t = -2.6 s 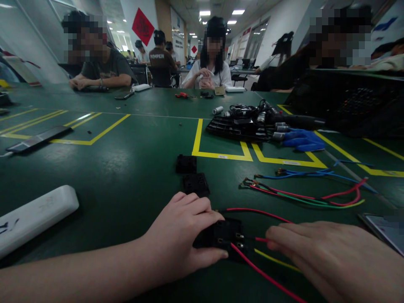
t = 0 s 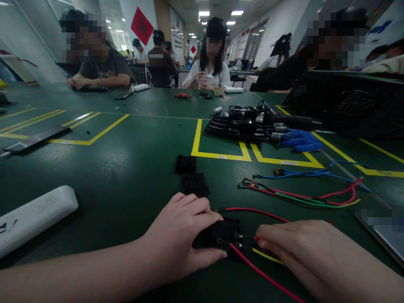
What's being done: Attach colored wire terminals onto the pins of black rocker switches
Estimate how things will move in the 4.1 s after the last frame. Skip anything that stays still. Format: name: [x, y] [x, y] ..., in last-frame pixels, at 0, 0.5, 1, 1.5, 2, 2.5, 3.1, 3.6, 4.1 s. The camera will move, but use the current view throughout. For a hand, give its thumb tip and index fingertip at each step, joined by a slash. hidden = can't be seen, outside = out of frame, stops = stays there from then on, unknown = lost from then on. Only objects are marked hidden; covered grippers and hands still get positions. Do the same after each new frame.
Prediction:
left hand: [220, 254]/[222, 227] [219, 253]/[223, 228] [220, 254]/[223, 228] [219, 253]/[222, 228] [220, 255]/[223, 229] [212, 248]/[221, 227] [218, 258]/[224, 229] stops
right hand: [269, 238]/[264, 260] [269, 239]/[264, 261] [284, 242]/[264, 257] [265, 239]/[262, 265] [270, 242]/[264, 266] [254, 242]/[258, 267] [240, 242]/[239, 263] [240, 240]/[240, 260] [239, 241]/[238, 260]

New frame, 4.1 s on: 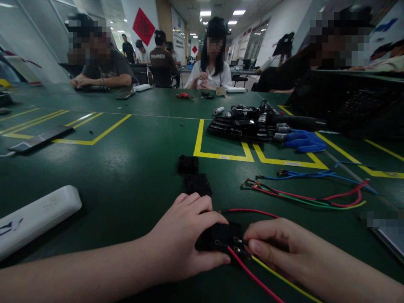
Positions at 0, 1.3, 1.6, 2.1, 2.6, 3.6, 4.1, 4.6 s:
right hand: [244, 243]/[242, 262] [251, 241]/[250, 260] [243, 236]/[249, 257] [242, 239]/[250, 259] [242, 237]/[253, 257] [244, 241]/[252, 258] [248, 238]/[257, 257] [250, 218]/[233, 223]

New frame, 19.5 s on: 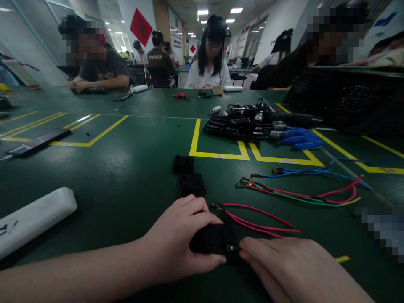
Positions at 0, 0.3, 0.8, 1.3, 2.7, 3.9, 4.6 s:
right hand: [251, 252]/[244, 267] [248, 251]/[245, 274] [250, 249]/[248, 271] [249, 247]/[245, 264] [250, 249]/[247, 268] [251, 246]/[251, 271] [249, 245]/[254, 273]

